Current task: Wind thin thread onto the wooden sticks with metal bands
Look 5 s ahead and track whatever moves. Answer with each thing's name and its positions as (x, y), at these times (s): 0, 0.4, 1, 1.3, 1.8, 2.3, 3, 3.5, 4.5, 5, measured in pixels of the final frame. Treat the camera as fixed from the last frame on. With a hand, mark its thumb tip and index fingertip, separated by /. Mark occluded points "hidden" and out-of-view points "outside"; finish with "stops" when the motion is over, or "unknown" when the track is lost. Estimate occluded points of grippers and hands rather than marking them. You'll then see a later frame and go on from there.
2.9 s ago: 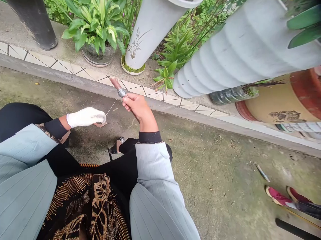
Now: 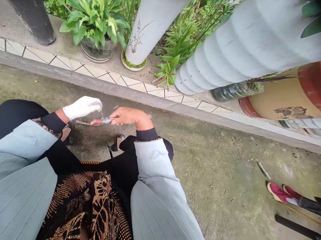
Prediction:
straight wooden stick with silver thread coil: (114, 119) (125, 98) (120, 105) (125, 105) (134, 87) (121, 117) (120, 107) (114, 119) (115, 110) (120, 116)
left hand: (99, 108)/(100, 111) (104, 112)/(102, 116) (102, 110)/(102, 113) (103, 113)/(102, 114) (104, 112)/(104, 117) (100, 114)/(99, 119) (105, 114)/(102, 118) (104, 113)/(102, 117) (103, 106)/(102, 110) (103, 113)/(101, 116)
right hand: (113, 124)/(114, 127) (119, 100)/(120, 103) (115, 108)/(117, 110) (118, 107)/(120, 110) (128, 86)/(126, 93) (116, 120)/(118, 121) (114, 108)/(117, 110) (111, 124)/(115, 125) (111, 114)/(116, 116) (115, 118)/(118, 120)

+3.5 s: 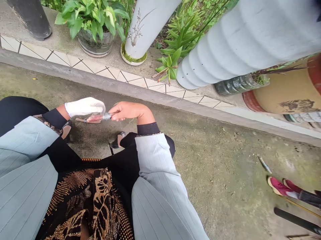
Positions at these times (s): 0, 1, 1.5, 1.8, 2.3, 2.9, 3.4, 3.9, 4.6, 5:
straight wooden stick with silver thread coil: (113, 115) (115, 106) (120, 112) (124, 95) (125, 102) (120, 97) (107, 134) (110, 127) (117, 118) (109, 127)
left hand: (104, 110)/(102, 114) (103, 102)/(101, 107) (102, 109)/(101, 113) (103, 105)/(102, 110) (103, 111)/(101, 115) (100, 116)/(96, 119) (93, 125)/(92, 128) (94, 131)/(91, 132) (97, 133)/(95, 136) (94, 121)/(96, 122)
right hand: (111, 121)/(115, 121) (111, 110)/(116, 113) (115, 115)/(118, 117) (119, 95)/(122, 100) (119, 103)/(121, 106) (113, 95)/(118, 101) (102, 140)/(104, 139) (105, 129)/(108, 131) (111, 119)/(112, 121) (105, 133)/(106, 133)

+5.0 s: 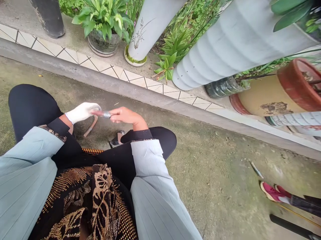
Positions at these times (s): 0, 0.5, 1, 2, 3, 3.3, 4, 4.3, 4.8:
straight wooden stick with silver thread coil: (113, 115) (117, 112) (117, 115) (113, 115) (114, 116) (120, 112) (115, 109) (120, 117) (115, 111)
left hand: (100, 110)/(100, 113) (105, 124)/(102, 129) (104, 121)/(102, 126) (103, 118)/(102, 120) (104, 115)/(102, 120) (105, 122)/(102, 125) (105, 114)/(105, 120) (104, 123)/(101, 126) (105, 113)/(103, 119)
right hand: (110, 121)/(110, 121) (112, 114)/(113, 115) (112, 117)/(114, 118) (108, 119)/(112, 121) (109, 120)/(112, 121) (113, 112)/(114, 114) (111, 109)/(114, 113) (113, 119)/(115, 119) (111, 112)/(114, 115)

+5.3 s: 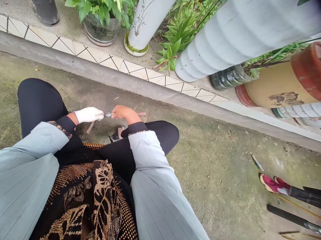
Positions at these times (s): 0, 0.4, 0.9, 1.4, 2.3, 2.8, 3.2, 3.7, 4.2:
straight wooden stick with silver thread coil: (118, 115) (117, 100) (122, 113) (122, 94) (115, 101) (115, 120) (117, 98) (115, 119) (120, 97)
left hand: (103, 117)/(99, 120) (103, 106)/(103, 113) (104, 115)/(101, 118) (104, 109)/(103, 114) (103, 105)/(101, 110) (103, 118)/(100, 120) (104, 107)/(102, 112) (103, 113)/(99, 116) (106, 115)/(104, 121)
right hand: (112, 117)/(114, 119) (113, 100)/(113, 103) (115, 116)/(117, 117) (115, 90)/(114, 95) (109, 102)/(112, 105) (111, 124)/(112, 126) (112, 97)/(114, 102) (111, 122)/(112, 124) (115, 97)/(116, 100)

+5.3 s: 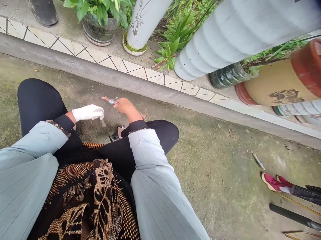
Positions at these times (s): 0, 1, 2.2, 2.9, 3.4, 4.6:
straight wooden stick with silver thread coil: (120, 105) (116, 116) (113, 101) (114, 119) (116, 98) (114, 116)
left hand: (104, 115)/(101, 120) (102, 112)/(100, 116) (101, 105)/(100, 110) (101, 110)/(100, 114) (104, 114)/(102, 118) (101, 104)/(98, 109)
right hand: (114, 107)/(115, 108) (112, 119)/(113, 120) (107, 102)/(109, 105) (110, 125)/(113, 125) (111, 100)/(113, 102) (111, 120)/(113, 119)

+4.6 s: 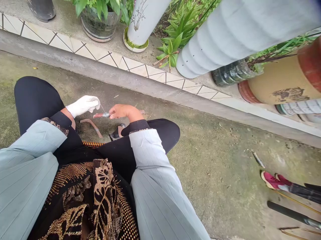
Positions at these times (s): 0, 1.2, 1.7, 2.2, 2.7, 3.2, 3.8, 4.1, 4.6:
straight wooden stick with silver thread coil: (114, 115) (115, 99) (120, 105) (120, 94) (114, 117) (121, 97) (124, 91) (124, 108) (120, 95)
left hand: (101, 103)/(98, 108) (103, 104)/(102, 110) (103, 106)/(100, 111) (104, 106)/(101, 112) (102, 107)/(100, 111) (104, 110)/(101, 114) (105, 109)/(102, 114) (104, 110)/(102, 114) (108, 112)/(104, 117)
right hand: (112, 118)/(114, 118) (108, 100)/(110, 102) (114, 107)/(116, 108) (114, 94)/(116, 96) (112, 122)/(113, 122) (115, 99)/(117, 101) (117, 91)/(118, 95) (117, 110)/(118, 112) (113, 95)/(118, 99)

